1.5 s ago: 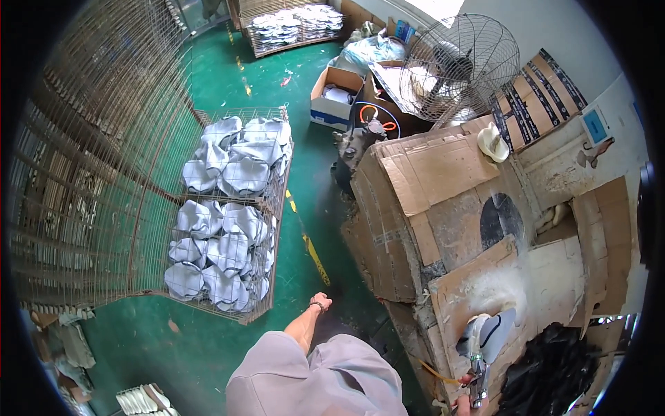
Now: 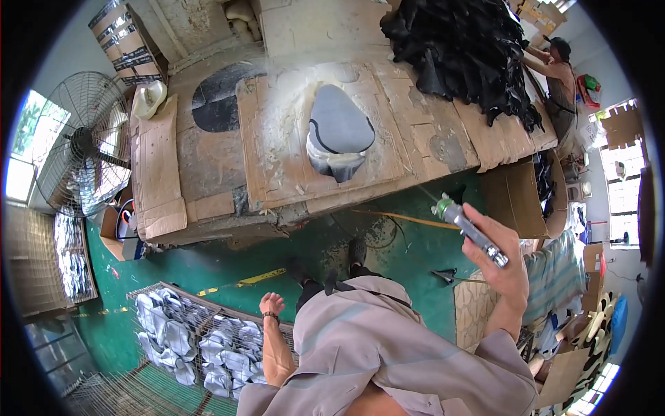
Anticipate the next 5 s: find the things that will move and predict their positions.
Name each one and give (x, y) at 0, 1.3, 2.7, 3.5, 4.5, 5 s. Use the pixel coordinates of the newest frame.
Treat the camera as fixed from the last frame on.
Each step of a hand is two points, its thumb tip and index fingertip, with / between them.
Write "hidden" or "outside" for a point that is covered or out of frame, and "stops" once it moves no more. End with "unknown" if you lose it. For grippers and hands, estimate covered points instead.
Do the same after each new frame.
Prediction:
metal spray gun with green collar: (470, 230) (363, 316) (516, 224) (504, 190) (513, 190) (514, 209)
left hand: (274, 292)/(270, 291) (268, 297)/(265, 296) (296, 290)/(293, 287) (301, 282)/(295, 281) (303, 280)/(297, 279) (308, 290)/(302, 291)
right hand: (467, 246)/(470, 208) (391, 337)/(352, 285) (520, 238)/(516, 207) (508, 209)/(501, 173) (512, 208)/(509, 176) (522, 224)/(512, 192)

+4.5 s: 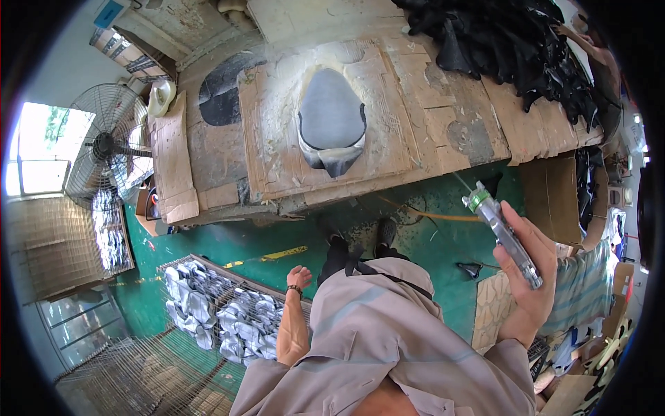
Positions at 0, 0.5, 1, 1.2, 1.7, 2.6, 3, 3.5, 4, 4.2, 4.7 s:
metal spray gun with green collar: (502, 233) (497, 261) (520, 225) (519, 227) (513, 236) (410, 129) (395, 130) (404, 131) (406, 131) (399, 128) (398, 135)
grey saddle cover with black trim: (331, 110) (331, 110) (331, 110) (331, 110) (331, 110) (331, 110) (331, 110) (326, 112) (283, 95) (217, 117) (196, 105)
left hand: (305, 267)/(302, 265) (310, 278)/(305, 277) (313, 277)/(308, 276) (309, 274)/(305, 273) (309, 267)/(305, 265) (299, 230)/(296, 223) (291, 177)/(286, 166) (321, 137)/(319, 134) (244, 107)/(241, 101) (194, 120)/(187, 118) (174, 108)/(171, 103)
right hand: (492, 260)/(502, 210) (504, 283)/(498, 236) (517, 244)/(522, 203) (515, 246)/(521, 202) (512, 259)/(518, 212) (417, 149)/(421, 124) (403, 154)/(403, 132) (412, 149)/(413, 129) (410, 154)/(414, 135) (405, 151)/(407, 130) (369, 218)/(372, 198)

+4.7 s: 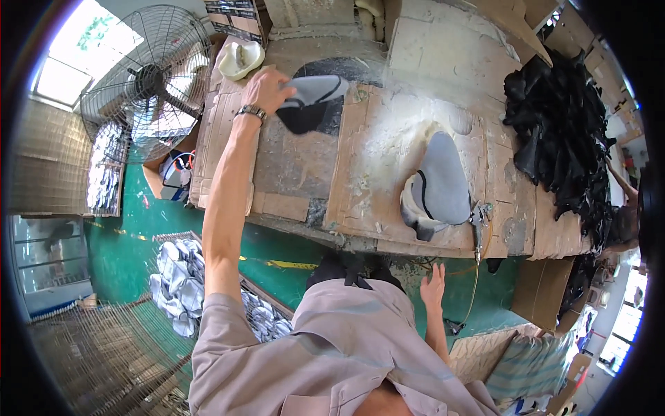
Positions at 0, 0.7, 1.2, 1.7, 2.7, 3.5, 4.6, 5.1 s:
grey saddle cover with black trim: (310, 99) (322, 108) (314, 110) stops
left hand: (290, 91)/(285, 82) (309, 131)/(307, 116) (276, 176)/(274, 168) (294, 309)/(296, 310) (264, 306)/(262, 304) (251, 312)/(251, 310) (208, 287)/(209, 285) (215, 281)/(216, 279)
right hand: (428, 279)/(437, 263) (400, 304)/(408, 293) (394, 283)/(399, 271) (460, 250)/(466, 242) (352, 274)/(355, 265) (298, 255)/(300, 247) (250, 252)/(254, 246) (253, 265)/(260, 258)

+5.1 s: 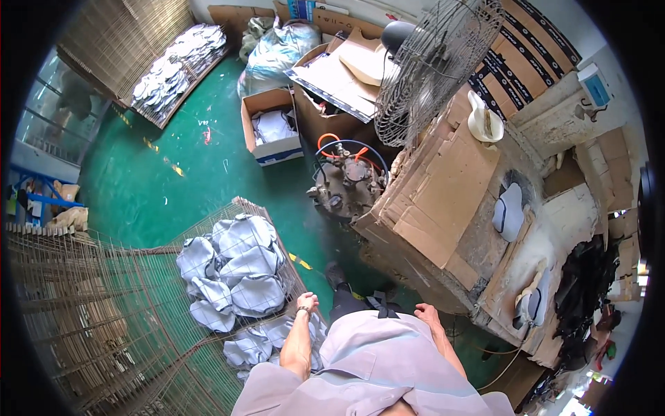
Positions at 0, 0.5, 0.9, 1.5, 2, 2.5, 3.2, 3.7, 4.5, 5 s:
open cardboard box of grey covers: (272, 127) (272, 127) (272, 127) (272, 127) (272, 127) (272, 128) (276, 152) stops
left hand: (315, 297)/(313, 292) (307, 289)/(305, 285) (304, 280)/(302, 278) (291, 184)/(293, 190) (298, 140)/(291, 142) (307, 140)/(299, 143) (311, 171)/(303, 169) (299, 178)/(298, 180) (302, 227)/(300, 226) (296, 231)/(293, 229)
right hand: (417, 312)/(418, 306) (415, 309)/(415, 305) (407, 277)/(406, 270) (383, 209)/(400, 191) (376, 209)/(402, 197) (369, 200)/(396, 190) (371, 206)/(401, 197) (370, 208)/(401, 200) (391, 234)/(407, 219) (403, 268)/(413, 255)

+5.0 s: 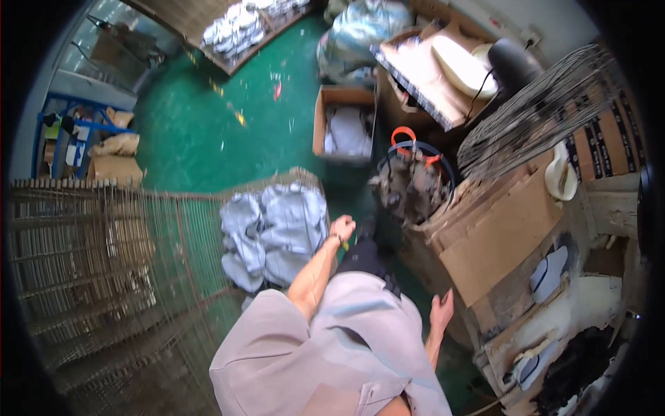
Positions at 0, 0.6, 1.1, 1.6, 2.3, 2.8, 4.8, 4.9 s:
left hand: (354, 223)/(351, 219) (320, 260)/(317, 257) (328, 242)/(325, 240) (321, 234)/(319, 234) (290, 217)/(288, 217) (162, 186)/(151, 187) (124, 176)/(110, 181) (124, 175)/(111, 180)
right hand: (437, 298)/(451, 289) (442, 263)/(465, 245) (441, 268)/(465, 246) (436, 264)/(463, 244) (438, 248)/(451, 232) (425, 198)/(433, 180) (372, 168)/(384, 153) (373, 165)/(385, 150)

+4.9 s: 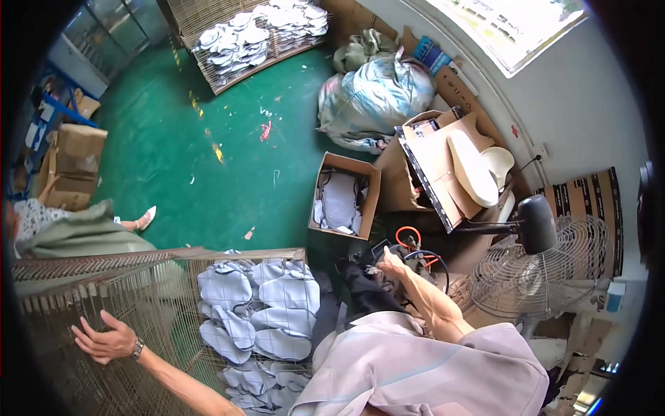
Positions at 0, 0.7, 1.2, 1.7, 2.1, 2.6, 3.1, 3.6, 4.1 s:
left hand: (97, 310)/(79, 318) (101, 321)/(84, 328) (99, 323)/(83, 330) (103, 315)/(87, 326) stops
right hand: (379, 264)/(388, 246) (382, 202)/(391, 182) (383, 267)/(386, 259) (375, 222)/(379, 213) (378, 246)/(380, 241) (391, 216)/(396, 208) (386, 217)/(392, 207) (381, 266)/(382, 263) (375, 258)/(377, 249)

